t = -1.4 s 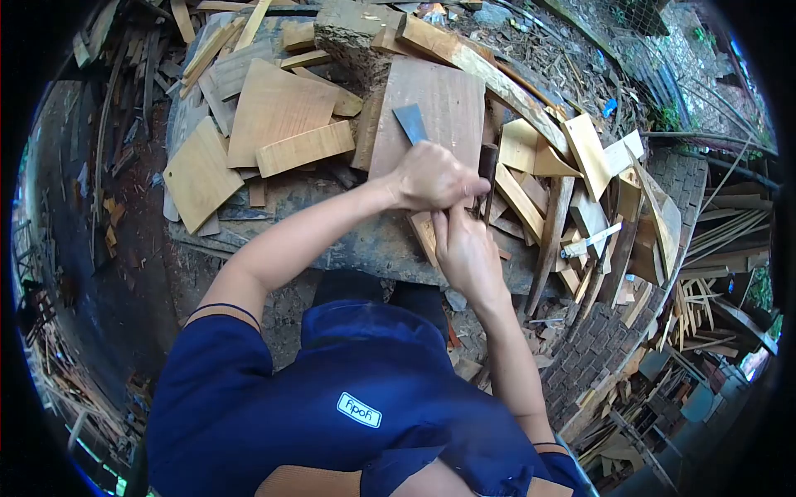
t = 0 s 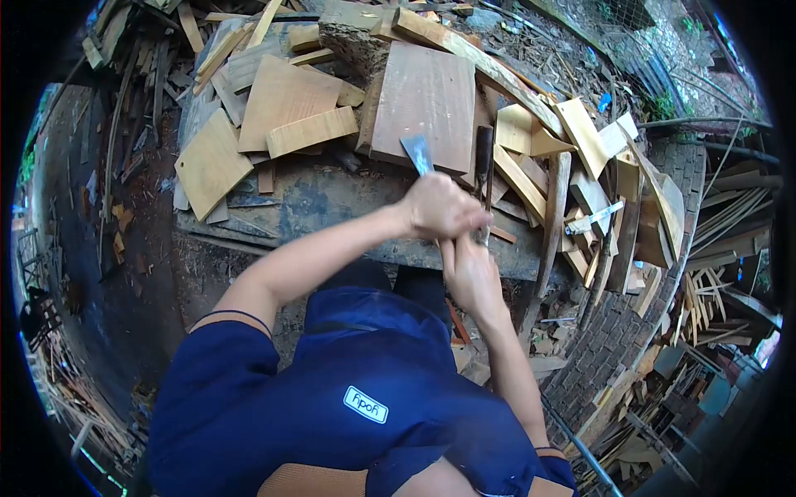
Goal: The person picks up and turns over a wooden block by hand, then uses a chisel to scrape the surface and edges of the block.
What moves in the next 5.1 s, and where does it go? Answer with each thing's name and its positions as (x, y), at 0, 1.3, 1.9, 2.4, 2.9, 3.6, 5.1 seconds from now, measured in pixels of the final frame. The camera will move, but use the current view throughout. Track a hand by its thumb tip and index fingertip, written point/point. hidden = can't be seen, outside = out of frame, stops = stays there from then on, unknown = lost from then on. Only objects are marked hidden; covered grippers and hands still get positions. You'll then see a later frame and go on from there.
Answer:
wide flat-bladed chisel: (438, 204) (465, 165) (463, 116) (449, 103) (460, 127) (476, 172) (481, 121)
left hand: (484, 219)/(461, 218) (512, 170)/(484, 179) (505, 105)/(471, 121) (491, 100)/(469, 114) (501, 125)/(467, 137) (516, 183)/(490, 186) (520, 128)/(493, 136)
right hand: (444, 239)/(452, 237) (472, 197)/(475, 177) (475, 140)/(473, 122) (462, 127)/(453, 117) (473, 154)/(465, 141) (487, 201)/(487, 180) (490, 144)/(486, 129)

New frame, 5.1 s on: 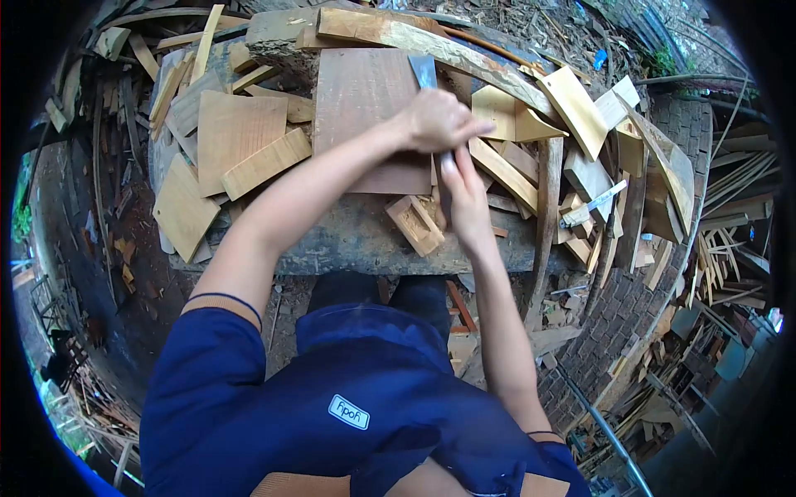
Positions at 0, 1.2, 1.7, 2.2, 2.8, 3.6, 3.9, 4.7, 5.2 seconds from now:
wide flat-bladed chisel: (439, 128) (450, 164) (441, 196) (446, 188) (450, 164) (453, 183) (453, 182) (452, 167) (453, 175)
square reddish-brown wooden block: (372, 117) (378, 129) (377, 167) (376, 162) (371, 160) (378, 160) stops
left hand: (488, 129)/(459, 140) (402, 74)/(394, 44) (402, 110)/(393, 88) (399, 106)/(390, 84) (396, 96)/(383, 77) (400, 95)/(387, 77) (399, 95)/(387, 77) (398, 94)/(387, 76) (400, 89)/(385, 70)
right hand: (448, 161)/(446, 137) (445, 207)/(462, 170) (441, 233)/(457, 198) (450, 221)/(459, 190) (458, 198)/(457, 170) (458, 206)/(463, 174) (454, 211)/(463, 178) (459, 195)/(460, 167) (464, 201)/(457, 175)

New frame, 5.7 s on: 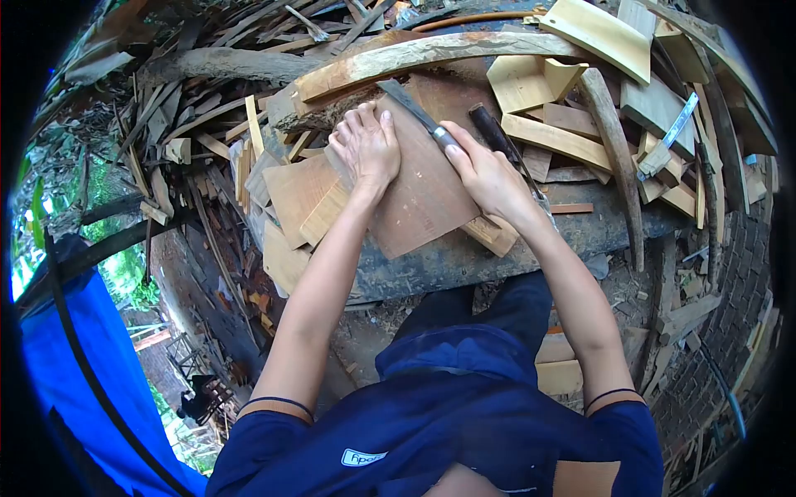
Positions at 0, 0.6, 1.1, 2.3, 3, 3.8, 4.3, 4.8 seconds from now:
wide flat-bladed chisel: (437, 130) (452, 146) (458, 153) (452, 138) (434, 116) (460, 139) (444, 123) (450, 128)
right hand: (456, 150)/(450, 128) (470, 163)/(461, 151) (480, 170)/(466, 149) (475, 151)/(464, 132) (455, 133)/(447, 113) (476, 164)/(469, 132) (459, 145)/(454, 116) (470, 146)/(464, 120)

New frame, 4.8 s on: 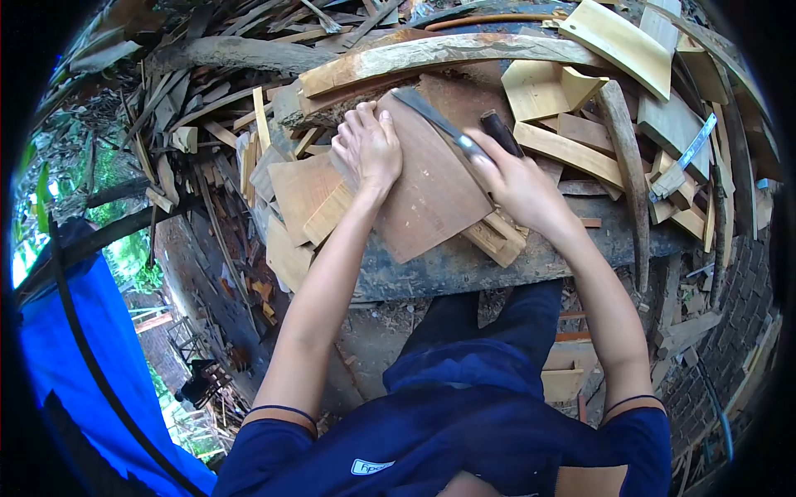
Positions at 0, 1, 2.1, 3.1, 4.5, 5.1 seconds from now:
wide flat-bladed chisel: (460, 138) (465, 141) (469, 135) (445, 116) (468, 143) (440, 120)
right hand: (479, 159)/(475, 130) (485, 161)/(472, 139) (486, 147)/(474, 127) (471, 129)/(460, 110) (489, 165)/(479, 140) (459, 136)/(449, 105)

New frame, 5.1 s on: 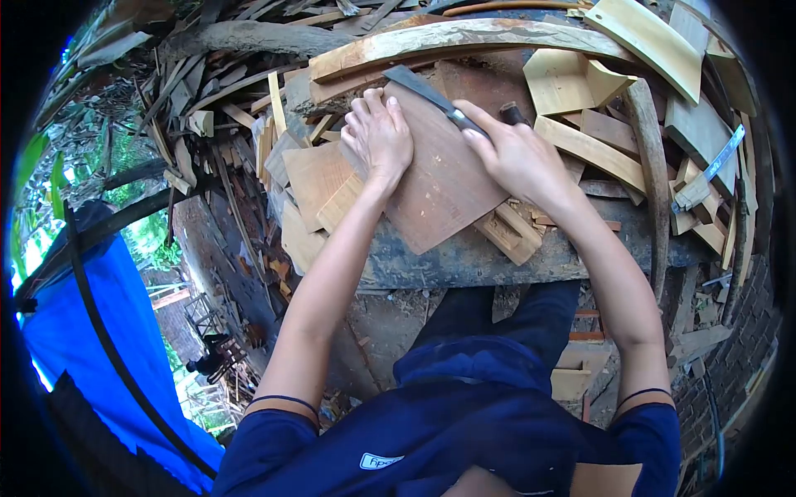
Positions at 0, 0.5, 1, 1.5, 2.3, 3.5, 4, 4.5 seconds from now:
wide flat-bladed chisel: (454, 114) (471, 127) (510, 181) (477, 145) (450, 117) (473, 131) (483, 136) (452, 108)
right hand: (473, 132)/(464, 98) (488, 150)/(482, 122) (528, 216)/(524, 172) (492, 171)/(492, 134) (468, 136)/(463, 106) (493, 152)/(485, 122) (502, 157)/(493, 130) (472, 122)/(464, 99)

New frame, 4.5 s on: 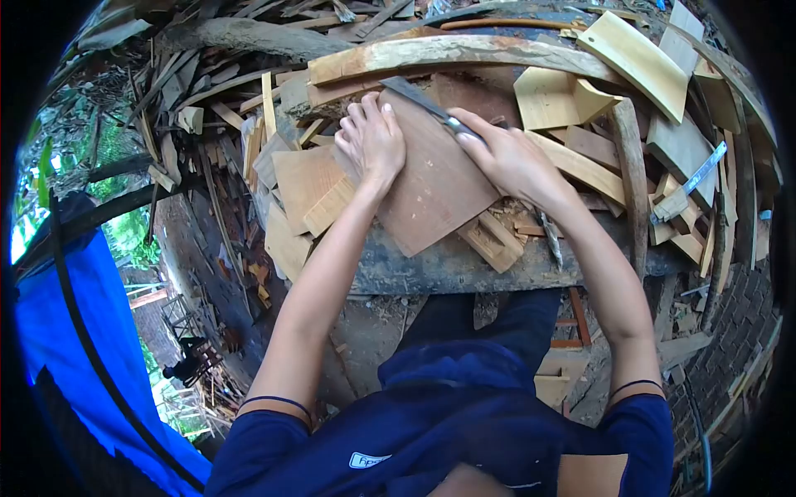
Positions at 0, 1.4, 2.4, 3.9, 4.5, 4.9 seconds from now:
wide flat-bladed chisel: (448, 119) (514, 246) (485, 262) (464, 205) (457, 178) (458, 189)
square reddish-brown wooden block: (419, 173) (411, 162) (400, 170) (401, 166) (400, 162) (398, 160)
left hand: (387, 104)/(373, 93) (403, 216)/(411, 210) (383, 118)/(360, 100) (382, 118)/(358, 101) (380, 114)/(354, 101) (376, 111)/(350, 99)
right hand: (467, 133)/(459, 111) (522, 280)/(530, 240) (487, 293)/(497, 252) (472, 233)/(476, 190) (468, 210)/(471, 173) (466, 208)/(466, 170)

